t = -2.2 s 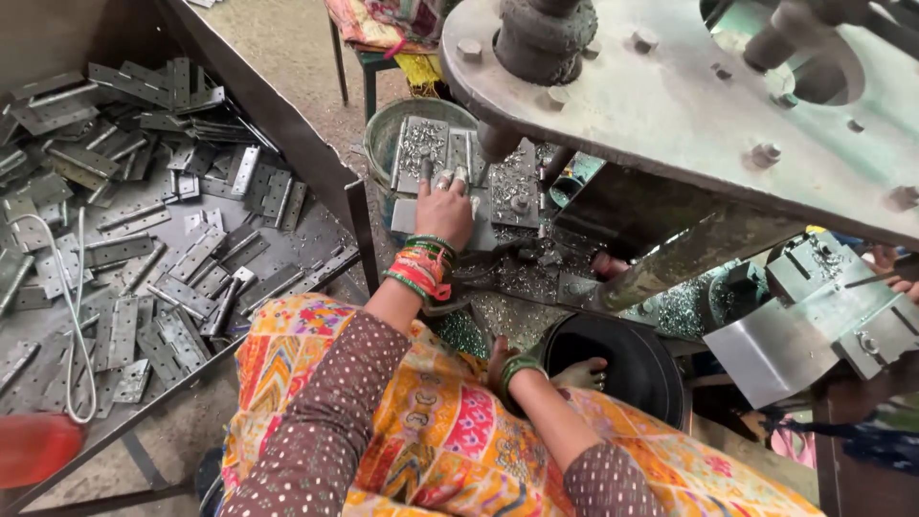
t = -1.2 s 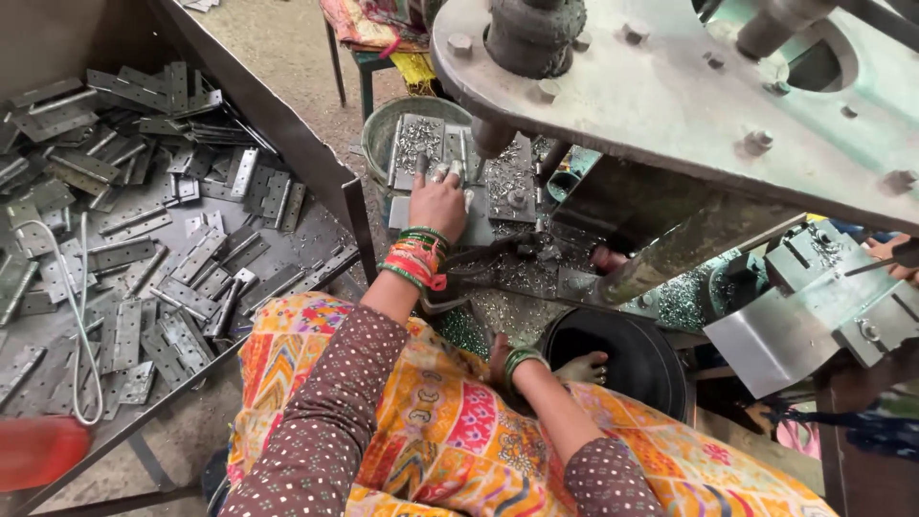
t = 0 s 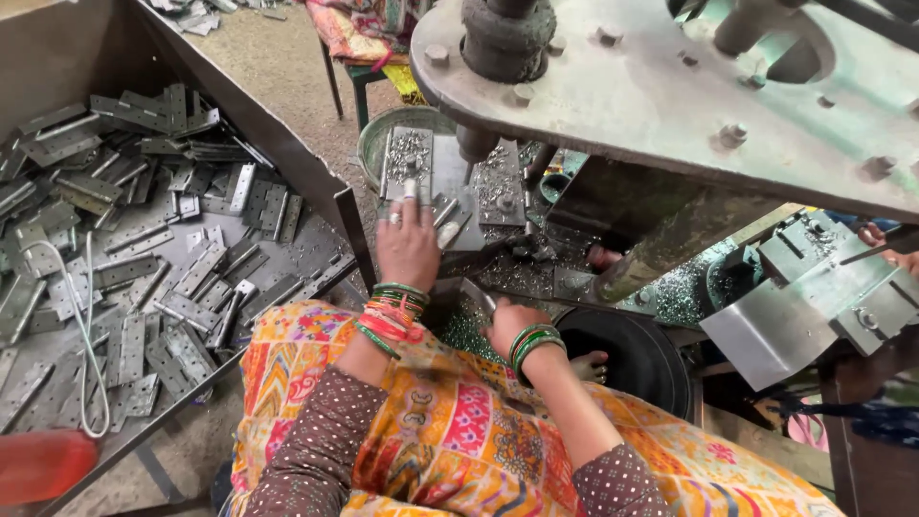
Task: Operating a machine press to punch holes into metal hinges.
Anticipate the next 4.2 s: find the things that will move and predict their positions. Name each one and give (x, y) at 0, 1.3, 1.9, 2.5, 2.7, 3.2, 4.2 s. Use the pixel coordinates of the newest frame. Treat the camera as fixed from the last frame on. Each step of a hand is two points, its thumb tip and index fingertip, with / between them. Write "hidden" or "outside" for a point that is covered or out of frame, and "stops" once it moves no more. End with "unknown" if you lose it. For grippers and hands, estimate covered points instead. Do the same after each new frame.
steel butt hinge: (447, 221) (453, 196) (455, 183) (451, 174) (452, 167) (450, 154) (450, 154)
bent metal press lever: (478, 297) (481, 329) (488, 320) (484, 322) (482, 334) (499, 314) (485, 292)
left hand: (425, 228)/(420, 196) (450, 226)/(449, 223) (453, 213)/(451, 213) (446, 222)/(449, 220) (451, 215)/(451, 213) (389, 252)/(389, 233) (222, 254)/(220, 257)
right hand: (483, 329)/(504, 315) (482, 384)/(504, 337) (493, 365)/(513, 335) (490, 370)/(511, 340) (478, 384)/(499, 355) (507, 338)/(523, 335) (490, 312)/(515, 316)

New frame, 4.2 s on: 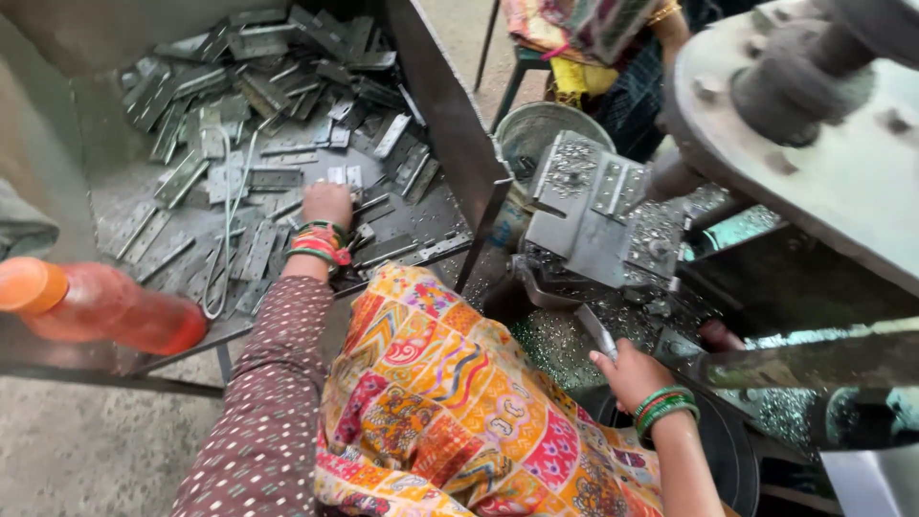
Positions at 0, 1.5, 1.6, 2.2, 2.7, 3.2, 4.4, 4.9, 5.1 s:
steel butt hinge: (327, 198) (604, 236) (603, 234) (611, 225) (617, 216) (620, 204) (627, 192) (615, 215) (613, 283)
bent metal press lever: (595, 329) (580, 332) (567, 343) (565, 350) (555, 359) (564, 355) (556, 360) (584, 338) (591, 335)
left hand: (345, 194)/(341, 196) (591, 274)/(584, 247) (587, 275)/(584, 244) (585, 253)/(585, 244) (579, 262)/(581, 253) (588, 240)/(589, 233) (594, 237)/(594, 233) (596, 262)/(589, 261) (582, 308)/(586, 282)
right hand: (595, 352)/(616, 365) (581, 364)/(602, 364) (566, 381)/(588, 373) (556, 402)/(585, 376) (542, 413)/(568, 384) (544, 413)/(577, 390) (542, 411)/(574, 382) (581, 386)/(609, 371) (584, 371)/(613, 361)

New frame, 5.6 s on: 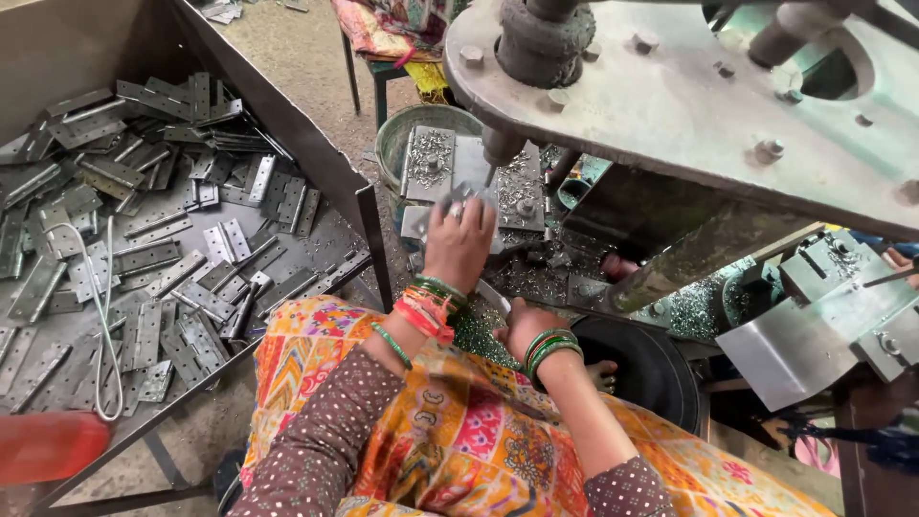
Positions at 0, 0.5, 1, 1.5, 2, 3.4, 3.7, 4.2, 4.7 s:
steel butt hinge: (467, 204) (478, 236) (468, 208) (470, 204) (464, 206) (468, 207) (471, 206) (469, 206) (471, 185)
bent metal press lever: (494, 297) (493, 300) (489, 330) (489, 300) (492, 303) (491, 302) (492, 323) stops
left hand: (482, 221)/(482, 213) (473, 269)/(471, 239) (467, 244)/(463, 227) (464, 252)/(461, 230) (476, 254)/(480, 238) (467, 237)/(463, 223) (467, 238)/(464, 230) (466, 244)/(463, 233) (467, 231)/(464, 228)
right hand: (495, 333)/(520, 317) (494, 335)/(520, 318) (497, 376)/(511, 341) (496, 339)/(519, 321) (499, 336)/(516, 322) (497, 338)/(520, 324) (505, 367)/(518, 337) (501, 376)/(516, 342) (491, 385)/(508, 342)

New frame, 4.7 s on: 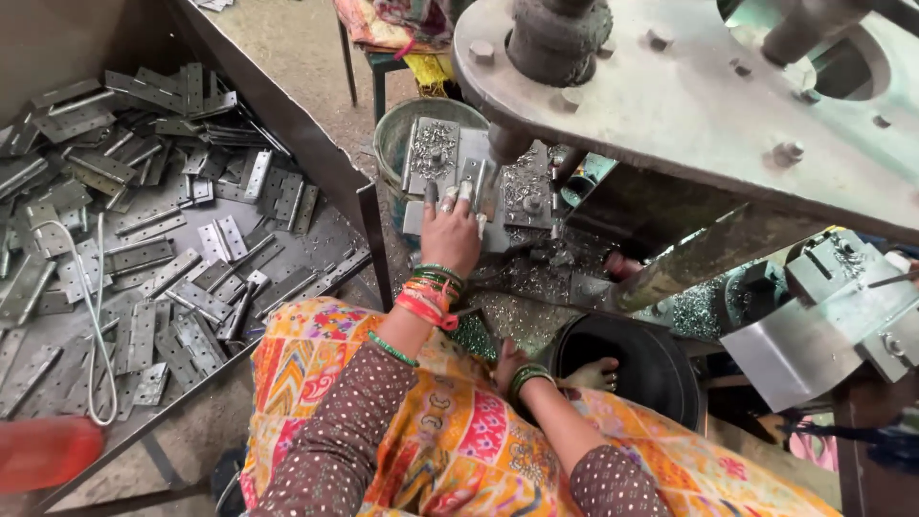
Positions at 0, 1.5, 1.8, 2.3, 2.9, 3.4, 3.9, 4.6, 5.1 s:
steel butt hinge: (139, 337) (139, 337) (139, 337) (139, 337) (119, 332) (144, 332) (154, 292) (337, 187) (361, 198)
bent metal press lever: (490, 329) (492, 337) (510, 309) (495, 289) (498, 291) (499, 296) stops
left hand: (473, 232)/(469, 228) (471, 221)/(472, 215) (431, 258)/(430, 243) (242, 326)/(175, 318) (144, 328)/(126, 320) (156, 339)/(140, 335) (145, 312)/(117, 294) (333, 197)/(329, 177) (334, 202)/(324, 184)
right hand: (492, 386)/(510, 344) (492, 386)/(515, 345) (513, 363)/(537, 327) (503, 317)/(535, 304) (502, 317)/(534, 305) (503, 322)/(534, 309) (505, 326)/(532, 314) stops

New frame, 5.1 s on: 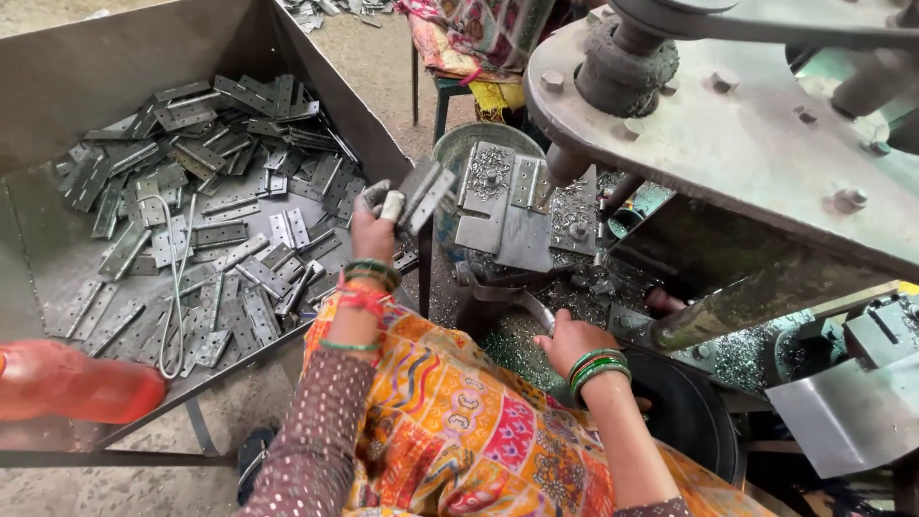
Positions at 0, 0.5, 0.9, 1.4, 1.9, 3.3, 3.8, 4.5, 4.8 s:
steel butt hinge: (424, 195) (429, 204) (480, 237) (485, 236) (508, 247) (519, 214) (522, 209) (525, 195) (525, 196)
bent metal press lever: (537, 309) (535, 308) (535, 314) (531, 311) (531, 312) (519, 351) stops
left hand: (393, 200)/(385, 182) (403, 209)/(400, 196) (452, 269)/(446, 236) (479, 263)/(485, 244) (503, 280)/(503, 258) (513, 252)/(511, 246) (522, 243)/(520, 239) (519, 229)/(519, 232) (512, 239)/(513, 237)
right hand: (537, 338)/(565, 330) (537, 340)/(565, 331) (536, 341)/(562, 334) (534, 341)/(560, 332) (534, 342)/(560, 333) (518, 402)/(538, 367) (524, 406)/(543, 375) (530, 409)/(546, 369) (524, 403)/(542, 374)

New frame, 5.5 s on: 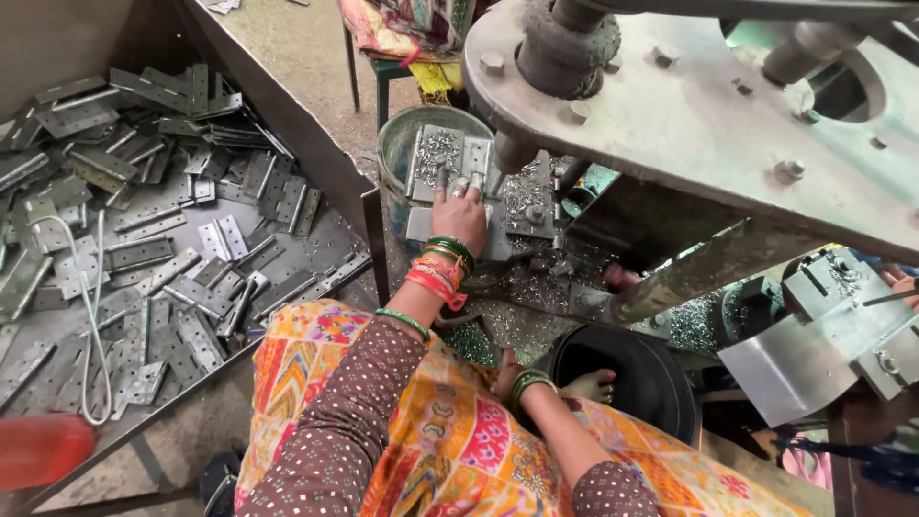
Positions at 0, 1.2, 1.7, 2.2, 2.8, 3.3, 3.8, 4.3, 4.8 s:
steel butt hinge: (481, 167) (460, 229) (475, 220) (475, 216) (475, 210) (481, 195) (480, 184) (480, 170) (477, 163)
bent metal press lever: (490, 337) (494, 306) (491, 316) (495, 323) (484, 335) (486, 339) (495, 321) (491, 335) (492, 334)
left hand: (475, 213)/(474, 210) (473, 256)/(440, 219) (469, 246)/(466, 225) (471, 242)/(468, 231) (469, 239)/(467, 231) (470, 225)/(471, 214) (474, 217)/(472, 215) (467, 234)/(468, 225) (476, 229)/(477, 227)
right hand: (492, 384)/(510, 350) (498, 341)/(522, 328) (506, 358)/(519, 342) (515, 350)/(522, 345) (490, 383)/(504, 352) (492, 385)/(507, 347) (511, 370)/(522, 346) (493, 390)/(513, 344) (491, 394)/(514, 348)

